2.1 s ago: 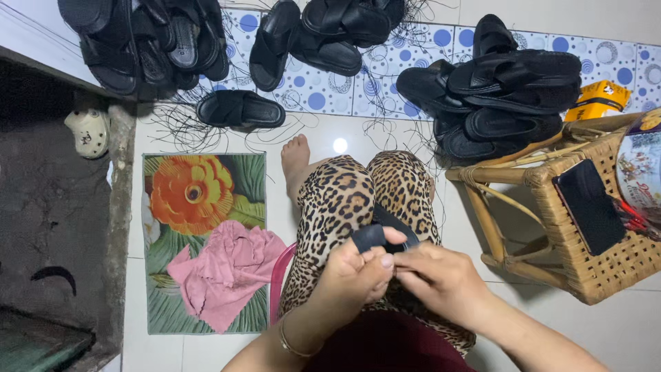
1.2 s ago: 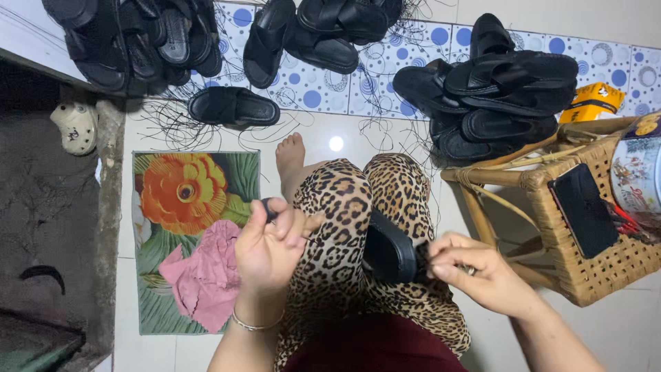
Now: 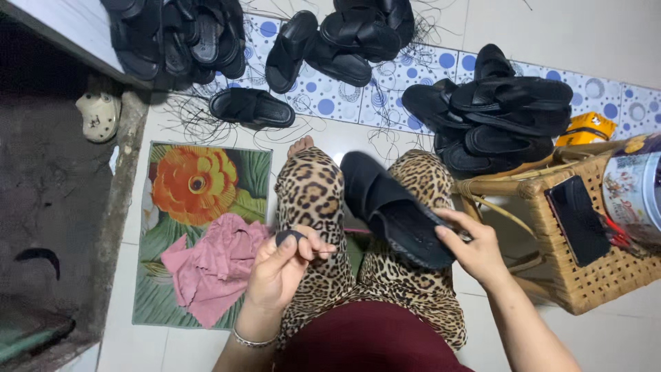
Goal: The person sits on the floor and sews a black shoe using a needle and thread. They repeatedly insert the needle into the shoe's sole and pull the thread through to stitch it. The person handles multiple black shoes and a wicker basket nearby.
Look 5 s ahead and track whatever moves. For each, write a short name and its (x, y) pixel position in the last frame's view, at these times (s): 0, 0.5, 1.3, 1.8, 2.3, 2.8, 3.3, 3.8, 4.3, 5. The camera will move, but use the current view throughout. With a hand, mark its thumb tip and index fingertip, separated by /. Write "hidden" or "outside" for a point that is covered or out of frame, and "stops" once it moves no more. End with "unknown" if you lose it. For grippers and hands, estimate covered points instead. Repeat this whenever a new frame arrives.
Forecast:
black cross-strap sandal: (397, 211) (399, 199) (401, 195) (395, 187) (389, 184) (390, 185) (394, 185) (396, 184) stops
sewing awl needle: (462, 235) (447, 227) (432, 246) (430, 244) (417, 241) (462, 236) (430, 254) (428, 250) (431, 240) (428, 245)
black sewing thread: (341, 251) (320, 247) (325, 231) hidden hidden hidden (344, 230) (346, 231) (410, 253) (415, 248)
left hand: (294, 240)/(306, 257) (241, 239)/(254, 253) (420, 258)/(405, 207) (422, 255)/(407, 206) (422, 255)/(411, 201) (341, 236)/(335, 234) (411, 259)/(403, 259) (409, 259)/(404, 250) (404, 286)/(399, 287) (409, 248)/(412, 225)
right hand: (439, 230)/(436, 214) (422, 225)/(420, 200) (453, 266)/(429, 245) (451, 265)/(427, 242) (429, 247)/(433, 247) (462, 243)/(462, 227) (435, 263)/(439, 245) (433, 260)/(435, 243) (438, 250)/(440, 234) (446, 264)/(433, 246)

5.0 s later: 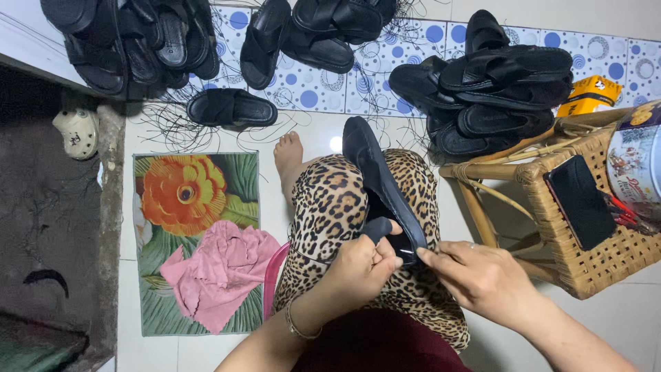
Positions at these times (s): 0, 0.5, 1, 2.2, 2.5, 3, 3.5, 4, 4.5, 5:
sewing awl needle: (418, 252) (461, 258) (454, 266) (422, 260) (458, 248) (451, 271) (463, 264) (461, 258) (456, 258) (449, 242)
black sewing thread: (404, 258) (427, 256) (422, 266) (365, 237) (369, 242) (375, 238) (418, 268) (424, 257) (422, 254) (415, 247)
left hand: (397, 259)/(399, 234) (397, 249)/(392, 214) (370, 233)/(375, 226) (302, 198)/(346, 211) (260, 184)/(280, 201) (285, 200)/(273, 189) (392, 297)/(359, 297) (382, 256)/(375, 237) (381, 290)/(379, 303) (377, 236)/(351, 256)
right hand: (439, 271)/(423, 254) (443, 259)/(433, 262) (440, 276)/(445, 295) (420, 271)/(415, 266) (438, 244)/(426, 268) (423, 267)/(420, 280) (437, 265)/(431, 272) (437, 261)/(430, 263) (431, 261)/(424, 264) (425, 244)/(421, 247)

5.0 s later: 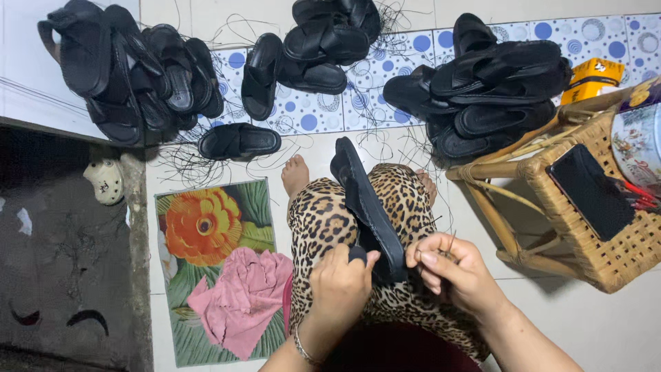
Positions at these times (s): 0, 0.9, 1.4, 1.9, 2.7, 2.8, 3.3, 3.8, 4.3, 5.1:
sewing awl needle: (448, 252) (454, 243) (412, 261) (421, 261) (403, 258) (408, 260) (406, 260) (405, 261) (403, 262) (458, 252)
black sewing thread: (415, 260) (315, 260) (380, 267) hidden hidden hidden (385, 266) (376, 260) (390, 265) (417, 255)
left hand: (377, 253)/(354, 275) (231, 247)/(221, 260) (396, 281)/(370, 230) (400, 277)/(382, 232) (397, 275)/(377, 230) (394, 282)/(372, 254) (374, 261)/(378, 247) (351, 266)/(345, 277) (381, 273)/(386, 273) (384, 261)/(380, 242)
right hand: (424, 256)/(422, 260) (455, 259)/(438, 221) (442, 280)/(412, 258) (469, 281)/(422, 257) (415, 264)/(415, 252) (418, 267)/(412, 251) (419, 270)/(413, 251) (421, 275)/(413, 260) (420, 273)/(412, 259) (443, 254)/(448, 274)

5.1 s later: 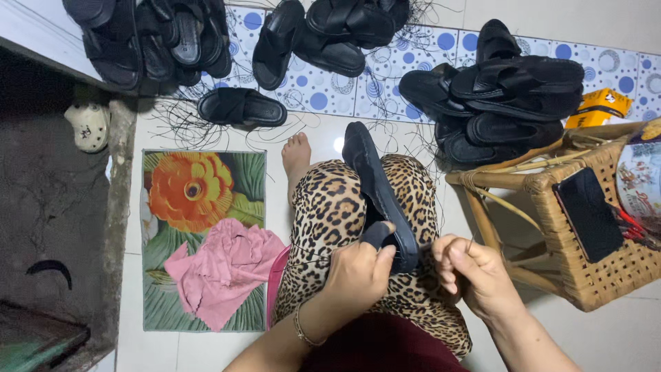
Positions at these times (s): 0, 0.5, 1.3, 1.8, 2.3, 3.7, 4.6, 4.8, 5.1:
black cross-strap sandal: (380, 197) (382, 199) (381, 197) (381, 197) (381, 197) (397, 196) (378, 197) stops
sewing awl needle: (465, 251) (514, 233) (598, 202) (455, 265) hidden (438, 239) (404, 262) (405, 262) (409, 263)
black sewing thread: (424, 248) (424, 249) (346, 241) (294, 236) hidden (382, 267) hidden hidden hidden
left hand: (392, 250)/(389, 230) (391, 248)/(385, 222) (369, 275)/(353, 285) (254, 208)/(283, 205) (352, 234)/(332, 232) (239, 277)/(254, 280) (396, 280)/(377, 227) (396, 278)/(378, 228) (398, 279)/(383, 228)
right hand: (451, 252)/(451, 271) (445, 251)/(436, 252) (573, 188)/(571, 188) (429, 264)/(422, 268) (452, 221)/(440, 247) (419, 238)/(420, 212) (430, 279)/(403, 258) (432, 278)/(404, 259) (446, 285)/(407, 259)

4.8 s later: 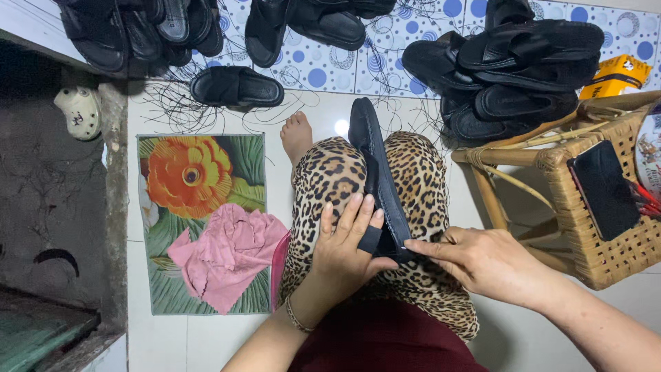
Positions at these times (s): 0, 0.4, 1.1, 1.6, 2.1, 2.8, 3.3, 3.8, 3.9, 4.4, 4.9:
sewing awl needle: (409, 248) (413, 249) (401, 250) (408, 253) (503, 224) (417, 251) (402, 251) (417, 253) (424, 256) (439, 257) (457, 259)
black sewing thread: hidden hidden hidden (393, 255) (442, 235) (393, 261) (392, 259) (402, 257) (412, 255) (424, 245) (418, 269)
left hand: (399, 267)/(380, 214) (401, 268)/(385, 214) (403, 271)/(388, 226) (388, 261)/(394, 256) (376, 249)/(379, 239) (394, 267)/(380, 236) (390, 260)/(376, 231) (391, 262)/(394, 220) (389, 254)/(392, 215) (387, 250)/(384, 221) (387, 249)/(362, 267)
right hand: (437, 264)/(407, 245) (451, 271)/(411, 244) (411, 257)/(419, 250) (418, 262)/(431, 256) (529, 265)/(500, 230) (452, 273)/(417, 249) (433, 270)/(425, 256) (444, 273)/(419, 250) (470, 277)/(434, 249) (453, 243)/(453, 266) (440, 265)/(441, 281)

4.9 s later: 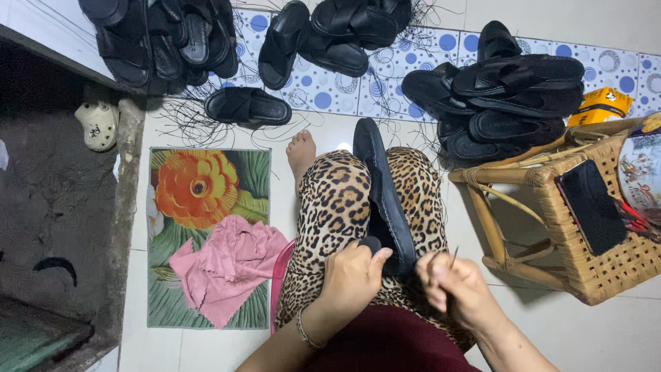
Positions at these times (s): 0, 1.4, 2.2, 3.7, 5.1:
sewing awl needle: (453, 260) (451, 240) (418, 250) (409, 247) (413, 253)
black sewing thread: (417, 271) (366, 248) (332, 258) (324, 247) (402, 257)
left hand: (387, 253)/(363, 270) (273, 203)/(297, 209) (234, 234)/(224, 241) (393, 260)/(384, 270) (394, 260)/(394, 233)
right hand: (437, 265)/(438, 282) (431, 242)/(428, 258) (443, 267)/(416, 241) (422, 256)/(416, 241) (439, 264)/(421, 249)

